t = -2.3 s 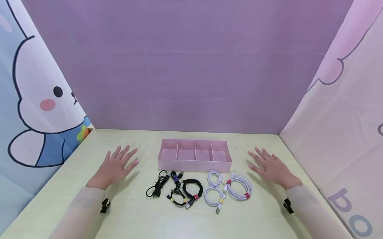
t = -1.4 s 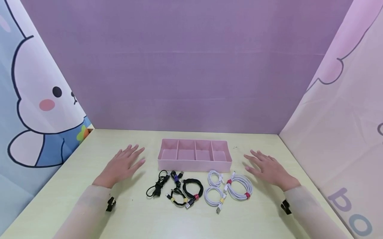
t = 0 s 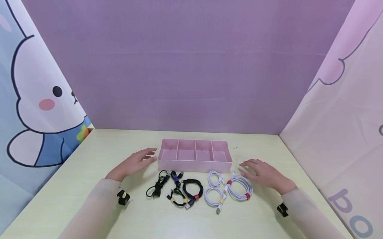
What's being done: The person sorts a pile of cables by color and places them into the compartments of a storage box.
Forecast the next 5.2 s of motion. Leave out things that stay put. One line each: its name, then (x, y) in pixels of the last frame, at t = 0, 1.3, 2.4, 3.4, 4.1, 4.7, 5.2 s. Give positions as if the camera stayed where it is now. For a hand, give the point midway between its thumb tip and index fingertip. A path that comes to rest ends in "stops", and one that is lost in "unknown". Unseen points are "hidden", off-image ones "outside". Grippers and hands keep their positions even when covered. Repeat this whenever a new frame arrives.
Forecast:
right hand: (240, 170) (238, 178) (241, 179) (240, 179) (241, 180) (241, 177) (241, 175)

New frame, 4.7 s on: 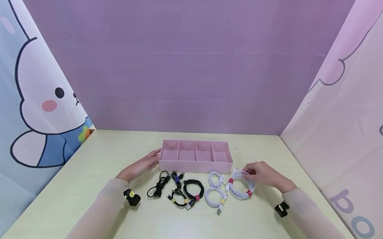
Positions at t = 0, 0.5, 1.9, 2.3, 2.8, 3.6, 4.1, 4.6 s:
coiled white cable with red ties: (241, 186) (241, 184) (241, 177) (240, 174) (240, 171) (237, 162) (236, 158) (235, 154)
right hand: (242, 177) (242, 176) (242, 169) (242, 166) (241, 162) (239, 156) (239, 152) (238, 148)

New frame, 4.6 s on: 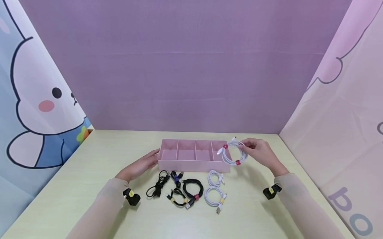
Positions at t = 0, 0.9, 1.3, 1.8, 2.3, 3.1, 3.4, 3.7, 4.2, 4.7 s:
coiled white cable with red ties: (234, 153) (231, 148) (230, 147) (228, 147) (227, 146) (221, 152) stops
right hand: (238, 147) (237, 142) (235, 141) (234, 140) (232, 141) (230, 141) (232, 140) (232, 143) (234, 147) (233, 151)

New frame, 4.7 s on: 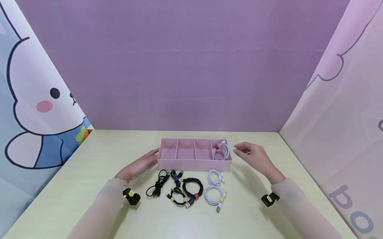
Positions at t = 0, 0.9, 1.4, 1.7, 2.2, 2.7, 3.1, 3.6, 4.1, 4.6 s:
right hand: (233, 150) (229, 159) (226, 165) (225, 167) (224, 170) (222, 175) (219, 180) (217, 187) (217, 188) (217, 191)

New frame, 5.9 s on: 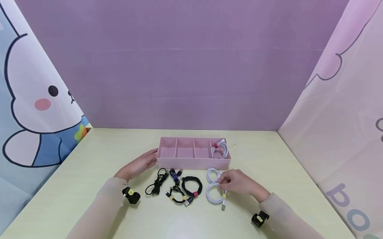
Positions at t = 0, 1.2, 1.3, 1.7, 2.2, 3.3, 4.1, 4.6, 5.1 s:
coiled white cable with yellow tie: (216, 194) (218, 187) (218, 186) (218, 181) (218, 174) (219, 164) (220, 159) (221, 155) (221, 153)
right hand: (218, 187) (221, 180) (221, 178) (222, 174) (222, 169) (224, 160) (225, 155) (226, 152) (226, 149)

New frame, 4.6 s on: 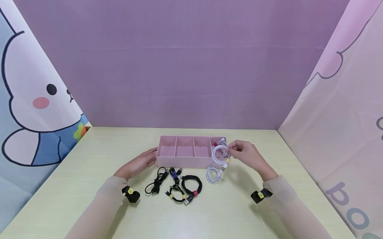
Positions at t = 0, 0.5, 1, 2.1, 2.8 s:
coiled white cable with yellow tie: (221, 155) (221, 152) (222, 149) (223, 142) (223, 142)
right hand: (226, 151) (226, 148) (227, 145) (229, 139) (228, 139)

